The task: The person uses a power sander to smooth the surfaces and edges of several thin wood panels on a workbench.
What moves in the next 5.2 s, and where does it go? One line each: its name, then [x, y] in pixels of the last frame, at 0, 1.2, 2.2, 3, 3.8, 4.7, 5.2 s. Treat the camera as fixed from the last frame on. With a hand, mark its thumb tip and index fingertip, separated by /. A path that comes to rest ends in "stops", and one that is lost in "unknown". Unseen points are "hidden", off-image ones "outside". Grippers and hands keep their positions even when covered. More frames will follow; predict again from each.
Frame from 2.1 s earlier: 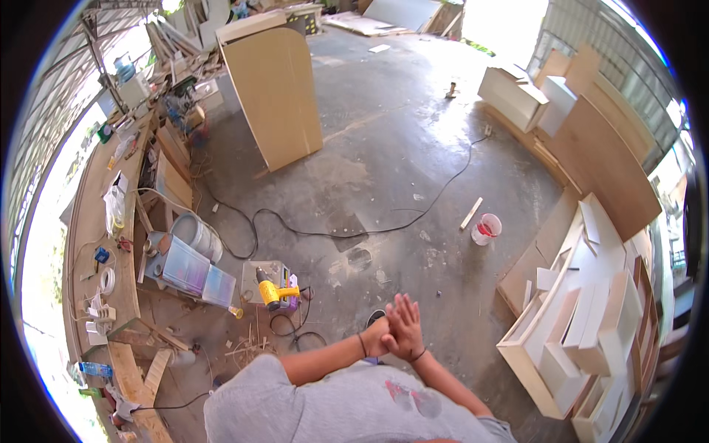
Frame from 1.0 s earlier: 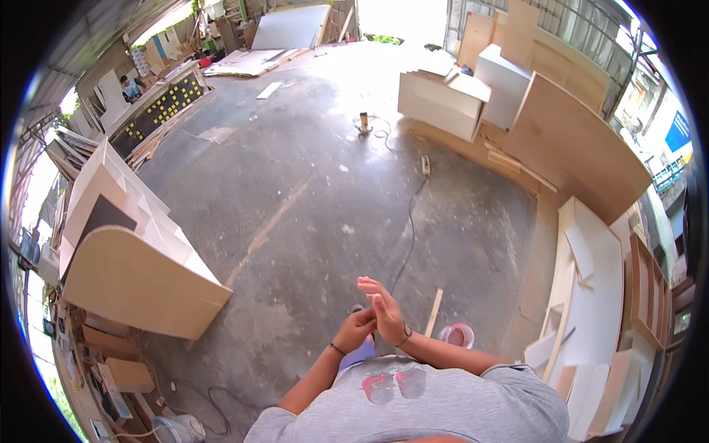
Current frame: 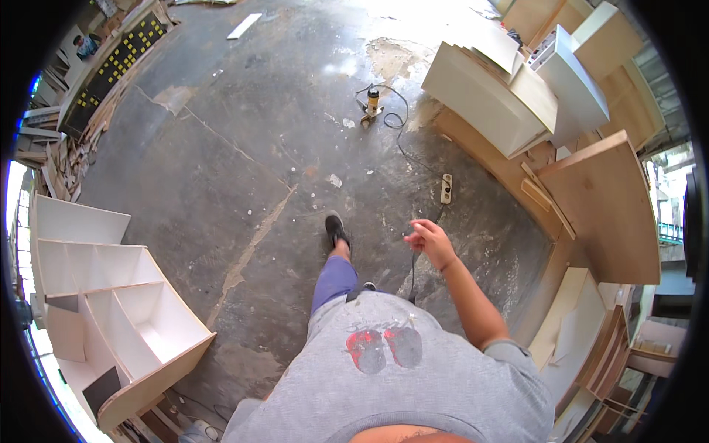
yellow and black trim router: [372, 105] [372, 97] [309, 52] [301, 165] [247, 318] outside outside
left hand: [288, 347]/[290, 357] [349, 227]/[356, 246] [319, 55]/[298, 70] [299, 153]/[272, 188] [239, 310]/[232, 342] outside outside
right hand: [417, 224]/[411, 223] [373, 112]/[390, 107] [346, 58]/[325, 84] [334, 140]/[335, 184] [276, 262]/[277, 289] [286, 426]/[293, 423] outside

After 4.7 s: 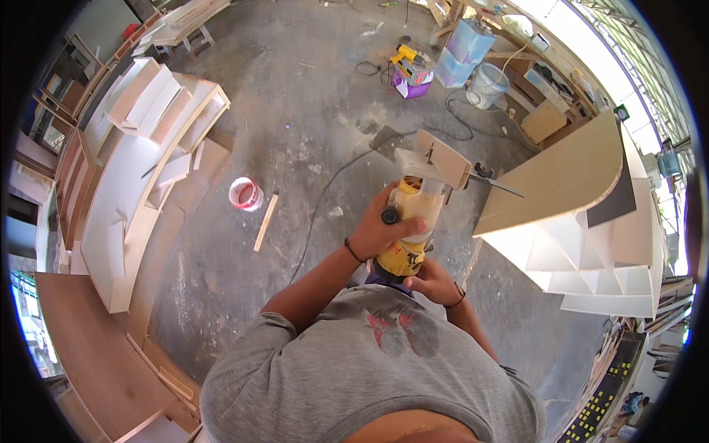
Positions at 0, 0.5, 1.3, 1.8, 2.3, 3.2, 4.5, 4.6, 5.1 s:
yellow and black trim router: [412, 219] [395, 109] [313, 4] outside outside outside outside outside outside
white power strip: hidden hidden hidden hidden hidden hidden [309, 40] [310, 33] outside
left hand: [422, 225]/[415, 186] [396, 85]/[395, 83] [318, 1]/outside outside outside outside outside outside outside
right hand: [402, 283]/[392, 259] [386, 171]/[381, 149] [335, 31]/[340, 23] outside outside outside [311, 24]/[316, 25] [312, 19]/[315, 20] outside

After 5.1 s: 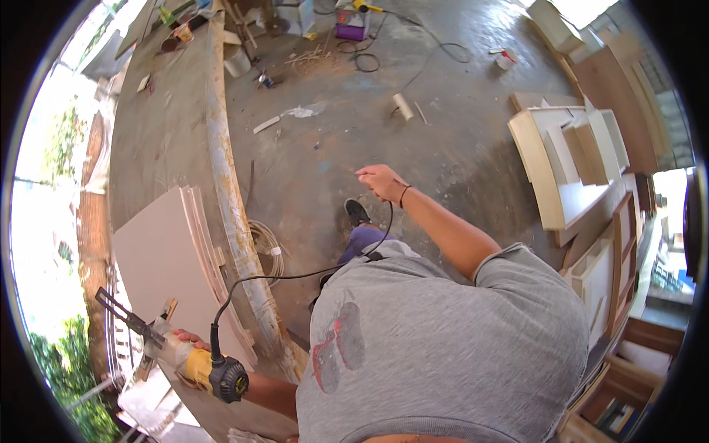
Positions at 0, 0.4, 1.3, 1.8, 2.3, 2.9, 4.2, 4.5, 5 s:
yellow and black trim router: [197, 364] [211, 331] [296, 166] [393, 180] [407, 202] [392, 195] [392, 245] [388, 250] [324, 318]
thin pale wood panel: [166, 277] [166, 277] [166, 277] [199, 291] [200, 288] [200, 293] [178, 289] [181, 288] [194, 302]
white power strip: [403, 106] [375, 146] [366, 148] stops
left hand: [164, 366]/[164, 330] [178, 330]/[187, 307] [192, 236]/[202, 226] [142, 298]/[151, 310] [143, 296]/[152, 306] [149, 287]/[138, 295] [224, 269]/[215, 246] [234, 257]/[218, 240] [342, 367]/[294, 340]
right hand: [360, 178]/[354, 176] [376, 165]/[380, 147] [285, 187]/[289, 152] [379, 180]/[394, 156] [396, 200]/[412, 178] [375, 202]/[391, 172] [379, 261]/[384, 223] [371, 268]/[375, 228] [326, 284]/[308, 279]

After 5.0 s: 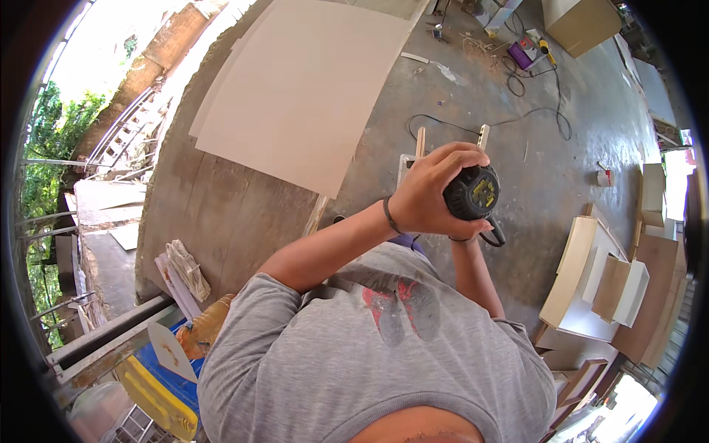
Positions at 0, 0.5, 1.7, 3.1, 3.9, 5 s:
yellow and black trim router: [463, 190] [462, 208] [447, 192] [430, 202] [406, 109] [394, 104]
thin pale wood panel: [305, 89] [305, 89] [305, 89] [311, 91] [294, 112] [294, 112]
left hand: [483, 230]/[490, 161] [459, 206]/[475, 197] [439, 178]/[460, 172] [349, 158]/[342, 125] unknown
right hand: [458, 176]/[441, 163] [437, 211]/[447, 184] [412, 212]/[432, 164] [394, 209]/[407, 194] [372, 132]/[384, 117] [362, 127]/[375, 114]

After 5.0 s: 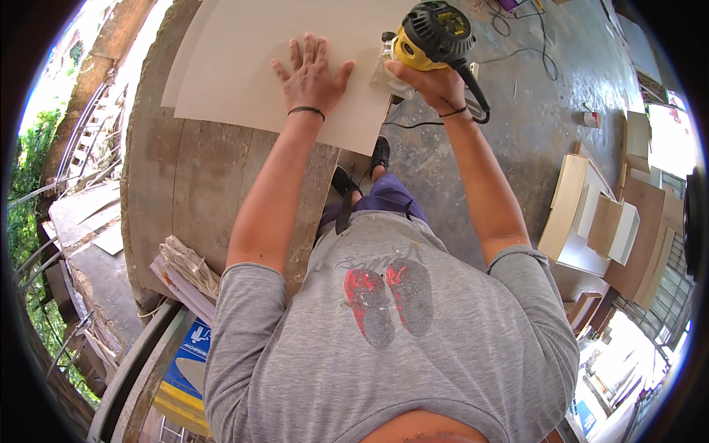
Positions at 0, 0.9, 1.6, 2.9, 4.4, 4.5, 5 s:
yellow and black trim router: [427, 42] [415, 90] [398, 140] [419, 61] [434, 171] [470, 155] [501, 122]
right hand: [390, 67]/[400, 52] [375, 117]/[383, 98] [358, 172]/[375, 138] [389, 82]/[399, 67] [409, 185]/[412, 152] [429, 166]/[443, 138] [477, 126]/[495, 106]

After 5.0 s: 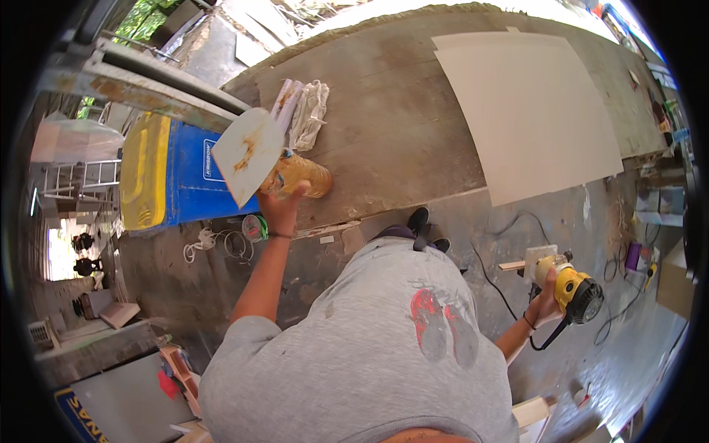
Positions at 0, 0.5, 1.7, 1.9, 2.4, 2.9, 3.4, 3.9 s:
yellow and black trim router: [566, 285] [561, 300] [547, 300] [546, 297] [546, 208] [542, 195] [564, 183] [583, 172]
amber glue bottle with a flat spreader: [294, 176] [242, 64] [265, 63] stops
left hand: [304, 183]/[266, 166] [247, 60]/[220, 62] [513, 183]/[528, 162] [508, 182]/[524, 166] [534, 126]/[531, 99] [534, 129]/[534, 100] unknown
right hand: [554, 270]/[572, 274] [551, 281]/[568, 291] [531, 273]/[555, 279] [526, 271]/[550, 274] [516, 190]/[528, 189] [512, 176]/[526, 176] [535, 170]/[546, 168] [555, 162]/[568, 161]

